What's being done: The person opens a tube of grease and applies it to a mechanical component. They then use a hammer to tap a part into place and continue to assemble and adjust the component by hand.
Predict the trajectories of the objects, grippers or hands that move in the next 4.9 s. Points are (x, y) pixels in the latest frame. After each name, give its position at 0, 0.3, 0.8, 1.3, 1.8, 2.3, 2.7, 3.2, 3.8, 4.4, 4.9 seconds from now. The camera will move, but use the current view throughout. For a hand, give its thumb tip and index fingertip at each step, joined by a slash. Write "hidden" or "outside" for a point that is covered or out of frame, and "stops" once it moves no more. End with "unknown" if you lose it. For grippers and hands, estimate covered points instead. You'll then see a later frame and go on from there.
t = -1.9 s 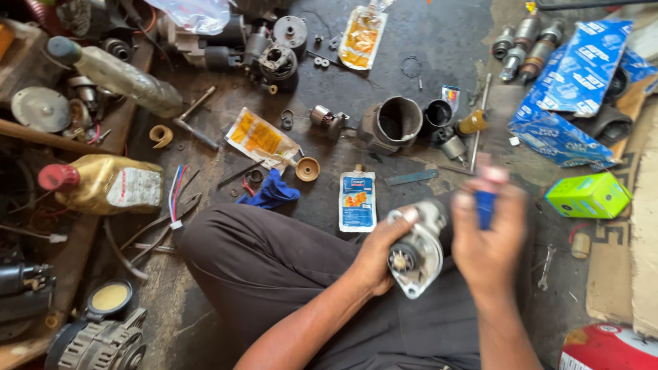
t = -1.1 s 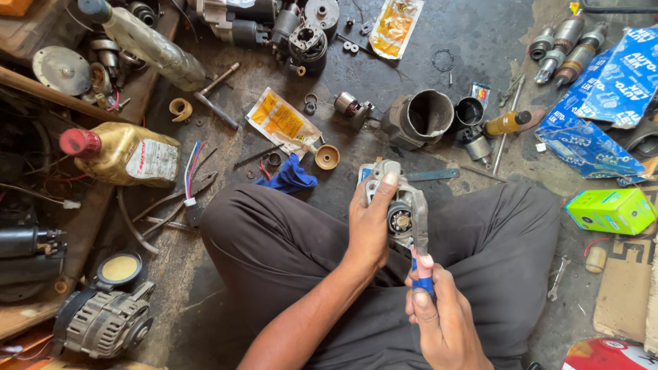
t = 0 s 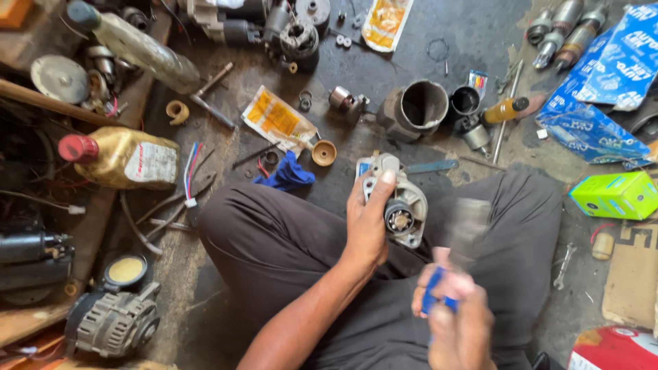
blue-handled pliers: (450, 269) (444, 268) (458, 272) (496, 226) (520, 165) (516, 167) (447, 239) (466, 244) (472, 246) (484, 250) (571, 202)
silver starter motor drive housing with gear: (396, 203) (397, 204) (397, 204) (413, 193) (432, 201) (430, 219) (404, 193) (408, 196) (408, 197) (411, 195) (406, 197)
left hand: (386, 180)/(391, 171) (388, 182)/(393, 171) (390, 177)/(395, 169) (385, 181)/(382, 173) (440, 215)/(420, 176) (449, 247)/(443, 193) (429, 218)/(403, 172) (434, 222)/(406, 176) (433, 223)/(406, 177) (435, 222)/(408, 175) (427, 220)/(419, 179)
right hand: (442, 302)/(441, 286) (441, 307)/(445, 276) (455, 307)/(451, 257) (484, 247)/(480, 221) (514, 183)/(500, 168) (514, 212)/(506, 188) (451, 276)/(442, 251) (468, 276)/(460, 246) (470, 280)/(460, 250) (481, 282)/(472, 245) (555, 206)/(573, 215)

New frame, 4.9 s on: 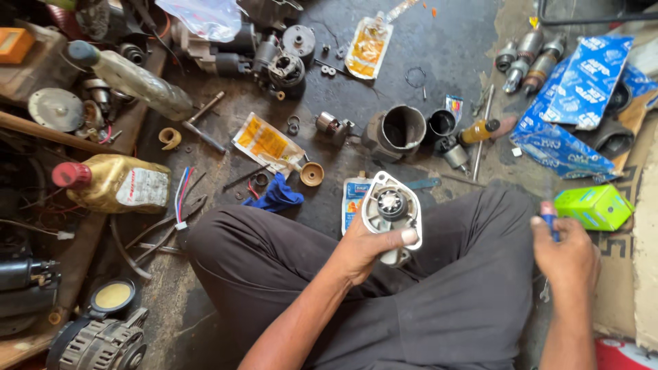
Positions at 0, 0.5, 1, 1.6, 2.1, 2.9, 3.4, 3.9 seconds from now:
blue-handled pliers: (549, 214) (539, 210) (547, 191) stops
silver starter motor drive housing with gear: (392, 216) (387, 209) (417, 228) (419, 223) (401, 231) (398, 226) (398, 227) (394, 220)
left hand: (412, 237)/(403, 198) (391, 211)/(402, 201) (391, 203)/(425, 209) (391, 205)/(421, 205) (377, 203)/(406, 202) (372, 198)/(414, 209) (375, 197)/(412, 205) (368, 195)/(402, 199)
right hand: (535, 218)/(554, 226) (534, 223)/(545, 226) (404, 254)/(450, 194) (429, 258)/(451, 204) (423, 243)/(433, 223) (423, 239)/(428, 229) (430, 221)/(431, 213) (427, 215)/(430, 211)

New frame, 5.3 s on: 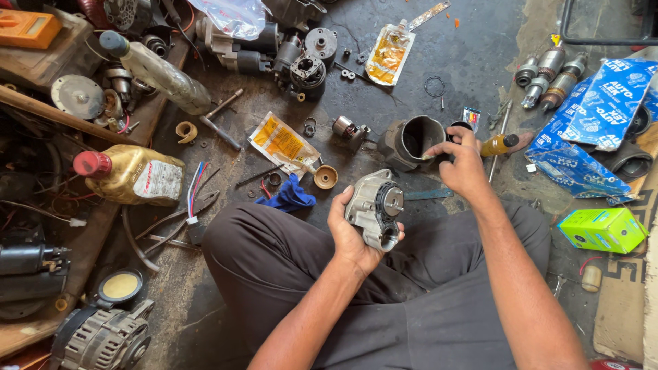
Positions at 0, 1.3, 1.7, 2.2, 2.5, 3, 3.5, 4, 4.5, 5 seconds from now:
silver starter motor drive housing with gear: (375, 209) (348, 189) (378, 194) (392, 186) (417, 176) (418, 182) (426, 184) (424, 174) stops
hollow dark metal cylinder casing: (414, 142) (414, 142) (418, 140) (431, 170) (418, 192) (406, 195) (406, 195) hidden hidden hidden
left hand: (348, 188)/(385, 189) (320, 171)/(355, 164) (376, 191)/(386, 186) (403, 201)/(383, 173) (417, 169)/(403, 159) (422, 159)/(382, 135) (420, 158)/(414, 147) (426, 195)/(432, 152) stops
right hand: (446, 165)/(430, 153) (357, 215)/(386, 177) (406, 159)/(469, 99) (414, 183)/(491, 140) (432, 194)/(491, 154) (436, 204)/(493, 164) (425, 206)/(497, 174) (438, 209)/(458, 181) (431, 203)/(446, 175) (429, 200)/(440, 177)

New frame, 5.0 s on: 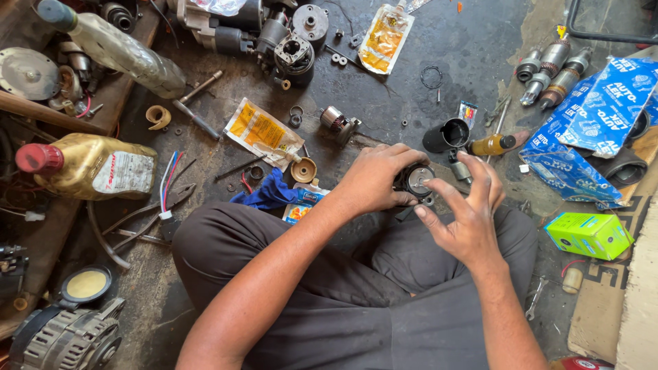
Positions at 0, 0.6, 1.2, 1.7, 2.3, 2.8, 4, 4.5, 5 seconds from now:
left hand: (412, 205)/(424, 158) (412, 205)/(424, 157) (414, 204)/(423, 158) (414, 204)/(423, 158) (415, 203)/(427, 150) (405, 203)/(421, 162) (406, 201)/(423, 162) (408, 202)/(418, 142) (409, 199)/(419, 143)
right hand: (415, 208)/(428, 184) (415, 205)/(432, 180) (404, 223)/(436, 184) (411, 222)/(442, 175) (427, 234)/(446, 190) (416, 219)/(426, 178) (431, 209)/(421, 184) (424, 232)/(432, 187) (418, 227)/(424, 182)

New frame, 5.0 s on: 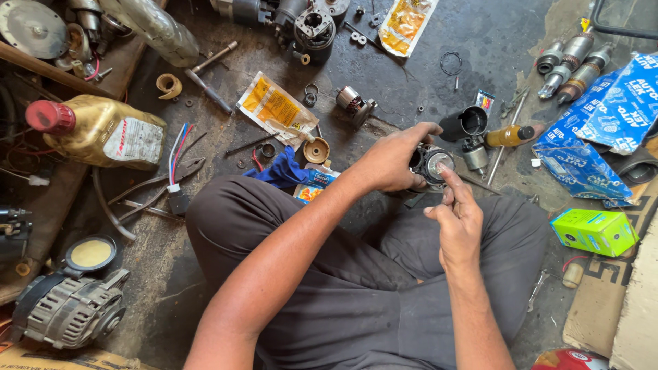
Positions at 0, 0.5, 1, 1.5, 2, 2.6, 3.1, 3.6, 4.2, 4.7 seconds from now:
blue and white grease pouch: (314, 184) (314, 184) (314, 184) (314, 184) (314, 184) (346, 202) (448, 243) (448, 246) (439, 242) (357, 137)
left hand: (423, 186)/(438, 129) (423, 186)/(436, 128) (425, 186)/(437, 127) (422, 187)/(437, 129) (353, 77)/(339, 41) (357, 79)/(348, 60) (459, 228)/(454, 210) (461, 228)/(459, 216) (451, 228)/(451, 213) (363, 112)/(357, 103)
right hand: (431, 214)/(440, 169) (441, 206)/(440, 161) (446, 206)/(442, 167) (448, 210)/(436, 180) (383, 218)/(385, 197) (352, 206)/(370, 169) (468, 231)/(531, 190) (464, 232)/(521, 190) (465, 225)/(481, 196) (451, 189)/(462, 149)

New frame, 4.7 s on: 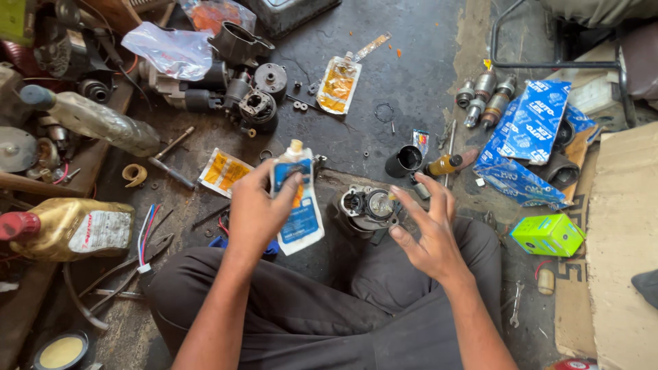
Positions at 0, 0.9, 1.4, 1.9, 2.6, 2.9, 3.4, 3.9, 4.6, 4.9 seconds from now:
blue and white grease pouch: (297, 200) (299, 211) (299, 213) (296, 214) (305, 224) (305, 227) (304, 234) (274, 232) stops
left hand: (301, 177)/(295, 169) (313, 189)/(305, 177) (317, 192)/(310, 176) (315, 194)/(307, 179) (304, 207)/(304, 201) (304, 208)/(304, 202) (307, 216)/(306, 212) (310, 207)/(301, 193) (293, 175)/(281, 161) (297, 174)/(280, 160)
right hand: (393, 228)/(396, 192) (374, 219)/(379, 188) (382, 226)/(384, 195) (385, 221)/(389, 191) (399, 218)/(382, 195) (390, 228)/(388, 196) (380, 232)/(387, 200) (401, 193)/(407, 165) (300, 117)/(288, 81) (297, 125)/(286, 80)

